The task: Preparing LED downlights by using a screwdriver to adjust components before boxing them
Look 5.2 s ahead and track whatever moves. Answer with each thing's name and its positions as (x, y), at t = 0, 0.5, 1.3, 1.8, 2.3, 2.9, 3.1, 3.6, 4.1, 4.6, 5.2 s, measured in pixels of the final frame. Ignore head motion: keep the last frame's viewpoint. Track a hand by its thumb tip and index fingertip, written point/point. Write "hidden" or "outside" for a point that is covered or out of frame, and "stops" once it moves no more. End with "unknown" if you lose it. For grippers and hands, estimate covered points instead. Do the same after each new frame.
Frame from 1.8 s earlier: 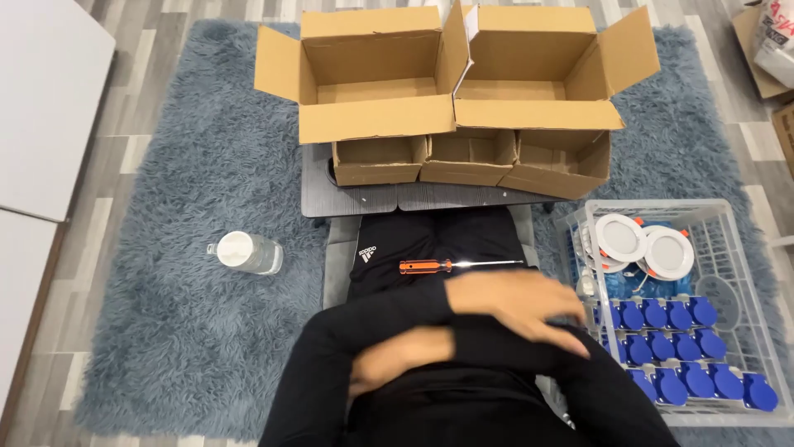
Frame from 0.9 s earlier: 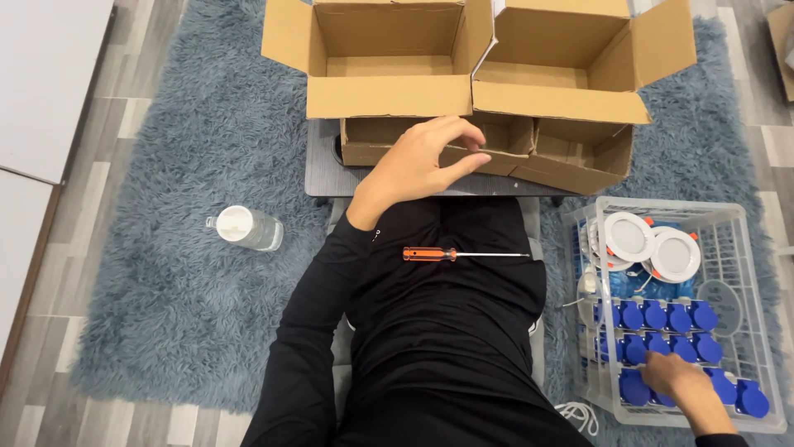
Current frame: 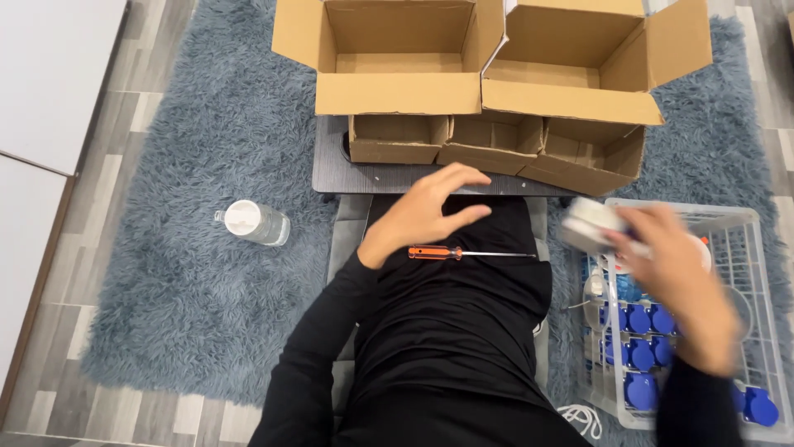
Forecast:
white and blue industrial socket: (595, 227) (437, 183) (441, 183) (444, 184) (445, 181) (447, 183) (449, 183) (452, 187) (454, 192) (437, 181) (449, 182)
small white plastic socket cap: hidden (432, 177) (435, 172) (436, 174) (436, 174) (437, 172) (440, 174) (468, 151) (505, 141) stops
left hand: (480, 212)/(483, 187) (430, 185)/(439, 167) (442, 177)/(431, 172) (430, 178)/(440, 166) (444, 177)/(434, 165) (449, 179)/(428, 171) (438, 181)/(442, 165) (466, 160)/(466, 145) (463, 190)/(467, 174) (449, 193)/(442, 176) (453, 194)/(446, 179)
right hand: (617, 238)/(622, 215) (444, 191)/(443, 169) (431, 197)/(444, 164) (431, 198)/(444, 164) (432, 198)/(446, 164) (433, 199)/(446, 164) (433, 199)/(446, 163) (432, 199)/(446, 169) (436, 199)/(449, 168) (457, 257)/(457, 241) (441, 264)/(443, 249)

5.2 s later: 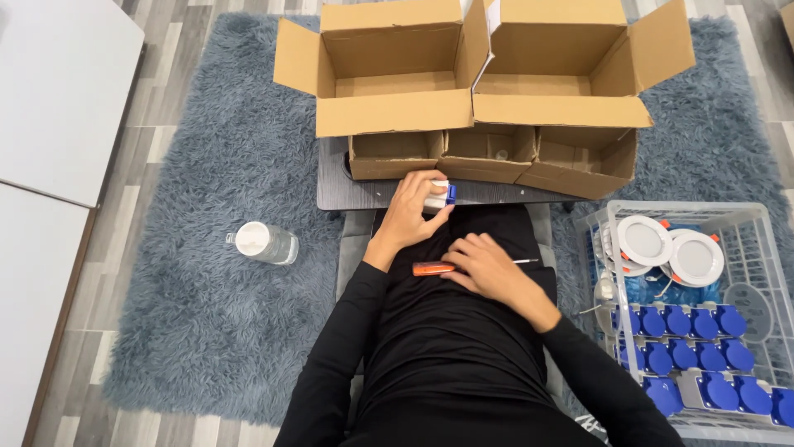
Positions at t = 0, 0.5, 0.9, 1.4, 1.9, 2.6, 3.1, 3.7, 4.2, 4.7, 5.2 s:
orange-handled screwdriver: (454, 267) (535, 251) (559, 236) (538, 218) (530, 219) stops
right hand: (446, 275)/(447, 260) (542, 257)/(570, 209) (585, 235)/(595, 226) (576, 220)/(580, 214) (574, 212)/(566, 213) (552, 220)/(547, 213) (557, 213)/(548, 208) (553, 212)/(544, 205) (552, 207)/(544, 210) (560, 206)/(546, 207) (557, 215)/(551, 206)

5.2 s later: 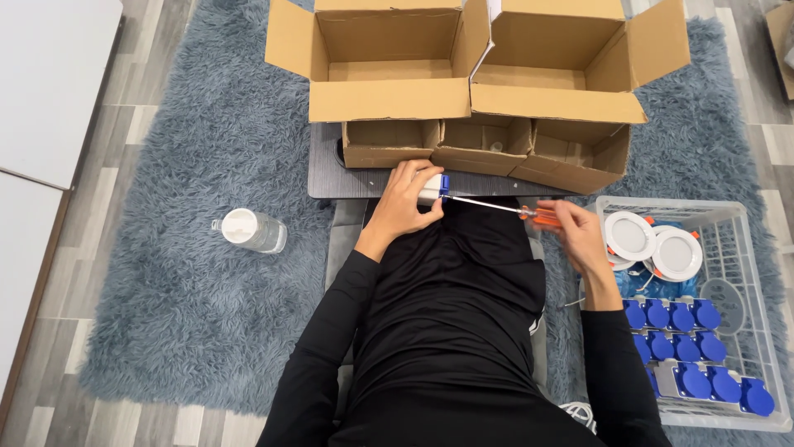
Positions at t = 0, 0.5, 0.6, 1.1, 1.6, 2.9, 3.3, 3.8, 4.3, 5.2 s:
orange-handled screwdriver: (525, 212) (529, 209) (528, 211) (532, 212) (545, 208) (531, 207) (528, 205) (527, 206) (526, 206) (520, 213)
left hand: (440, 201)/(443, 169) (445, 200)/(444, 167) (446, 199)/(444, 167) (451, 196)/(454, 175) (412, 143)/(412, 131) (435, 200)/(448, 189) (445, 196)/(447, 189) stops
right hand: (551, 210)/(545, 200) (552, 215)/(553, 198) (551, 213)/(548, 198) (557, 211)/(550, 203) (576, 210)/(566, 202) (573, 204)/(566, 198) (569, 203)/(564, 198) (568, 204)/(563, 199) (566, 203)/(559, 199) (557, 203)/(538, 205)

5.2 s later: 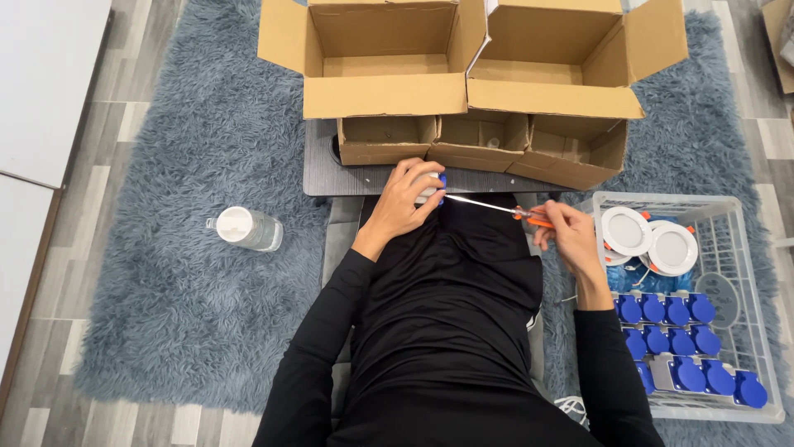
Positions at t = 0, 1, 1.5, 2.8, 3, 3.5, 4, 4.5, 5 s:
right hand: (555, 202)/(536, 203) (549, 204)/(532, 205) (539, 209)/(534, 200) (547, 210)/(546, 198) (554, 203)/(538, 203) (545, 214)/(545, 197) (548, 211)/(545, 198) (543, 217)/(545, 199) (545, 211)/(544, 199)

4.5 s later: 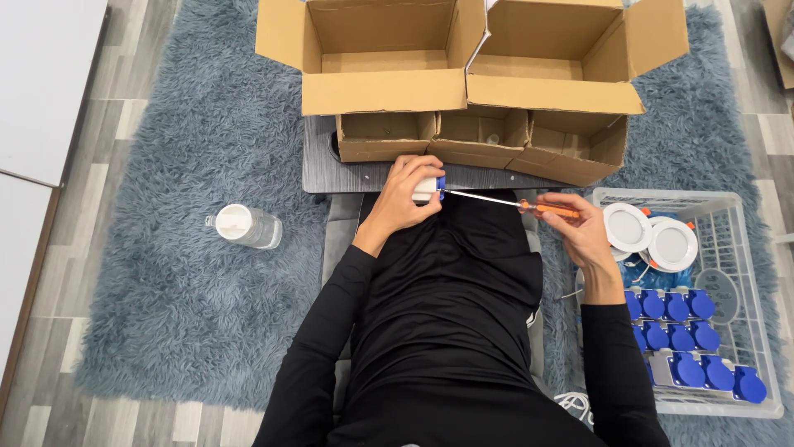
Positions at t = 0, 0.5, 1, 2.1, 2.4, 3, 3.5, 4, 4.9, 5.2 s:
orange-handled screwdriver: (524, 205) (524, 204) (528, 206) (548, 197) (551, 195) (538, 199) (537, 200) (530, 203) (524, 201) (520, 207)
left hand: (439, 196)/(444, 174) (439, 195)/(444, 174) (443, 194)/(445, 174) (397, 132)/(400, 129) (392, 129)/(391, 129) (438, 193)/(433, 155) (439, 196)/(443, 173) (443, 189)/(443, 182) stops
right hand: (545, 213)/(547, 194) (546, 206)/(546, 194) (553, 210)/(550, 203) (578, 205)/(569, 192) (581, 204)/(572, 191) (573, 207)/(568, 191) (577, 201)/(570, 192) (567, 201)/(560, 194) (550, 205)/(548, 195) (551, 203)/(541, 195)

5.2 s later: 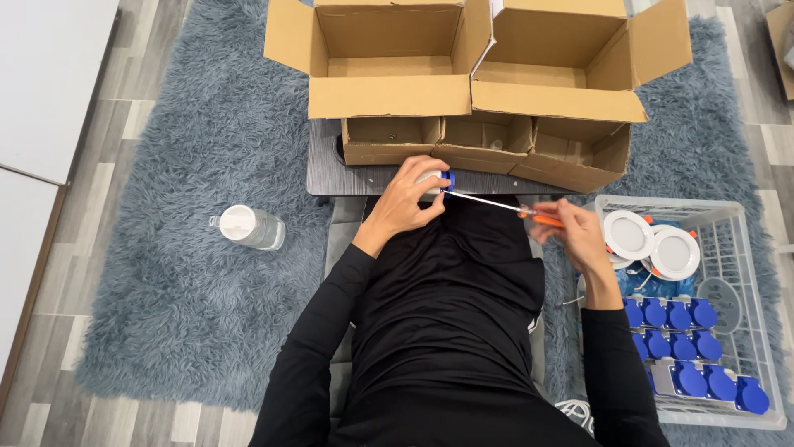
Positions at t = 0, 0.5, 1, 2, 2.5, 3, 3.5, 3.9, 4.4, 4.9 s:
orange-handled screwdriver: (522, 211) (523, 208) (525, 206) (535, 209) (542, 208) (538, 200) (534, 198) (533, 205) (527, 208) (524, 211)
left hand: (444, 192)/(448, 185) (440, 195)/(446, 187) (441, 196)/(450, 187) (448, 191)/(450, 179) (426, 156)/(428, 155) (430, 174)/(427, 163) (440, 199)/(441, 161) (439, 204)/(446, 180) (445, 197)/(443, 187) (444, 197)/(444, 185)
right hand: (553, 208)/(543, 200) (544, 213)/(543, 198) (543, 210)/(544, 196) (559, 213)/(556, 205) (567, 212)/(560, 203) (567, 211)/(563, 195) (572, 205)/(563, 194) (571, 206)/(562, 197) (565, 208)/(556, 200) (560, 208)/(548, 202)

